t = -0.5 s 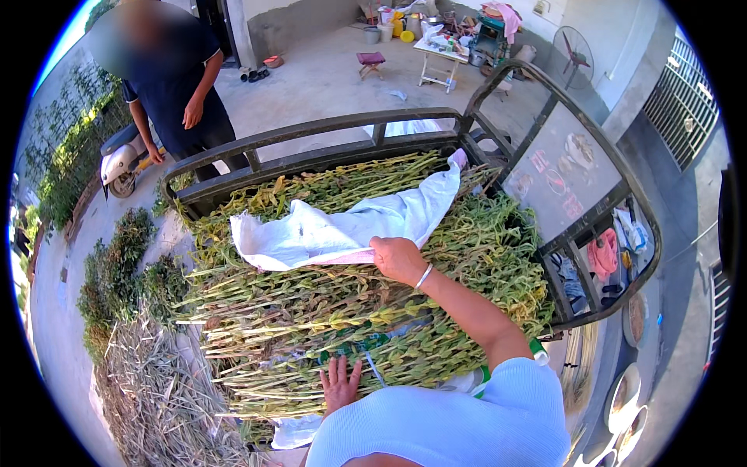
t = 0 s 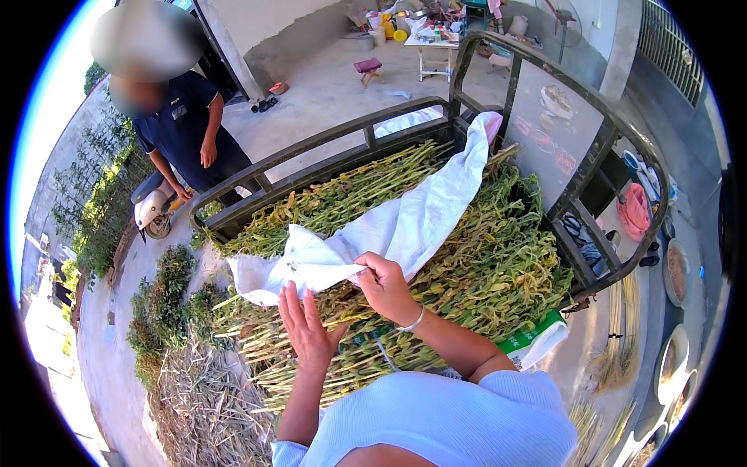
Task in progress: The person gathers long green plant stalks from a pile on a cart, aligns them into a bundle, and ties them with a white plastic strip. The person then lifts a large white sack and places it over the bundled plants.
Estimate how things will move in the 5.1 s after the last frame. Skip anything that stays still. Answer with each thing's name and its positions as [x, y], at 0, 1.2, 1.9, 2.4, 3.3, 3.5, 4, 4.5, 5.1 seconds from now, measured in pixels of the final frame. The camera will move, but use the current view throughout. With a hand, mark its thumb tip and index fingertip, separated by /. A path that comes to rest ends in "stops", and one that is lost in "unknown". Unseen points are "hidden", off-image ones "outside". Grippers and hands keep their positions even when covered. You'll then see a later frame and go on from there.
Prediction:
large white woven sack with pink edge: [379, 236] [287, 140] [244, 229] [229, 150] [364, 294] [337, 303] [328, 353] outside hidden
left hand: [345, 318]/[308, 290] [198, 107]/[195, 85] [145, 240]/[134, 226] [76, 238]/[69, 232] [298, 413]/[296, 407] [245, 398]/[242, 396] [176, 444]/[165, 446] unknown
right hand: [360, 272]/[354, 271] [422, 123]/[426, 67] [420, 180]/[417, 173] [396, 50]/[406, 59] [481, 237]/[457, 237] [462, 205]/[451, 200] [516, 151]/[509, 131] [437, 128]/[426, 102] unknown

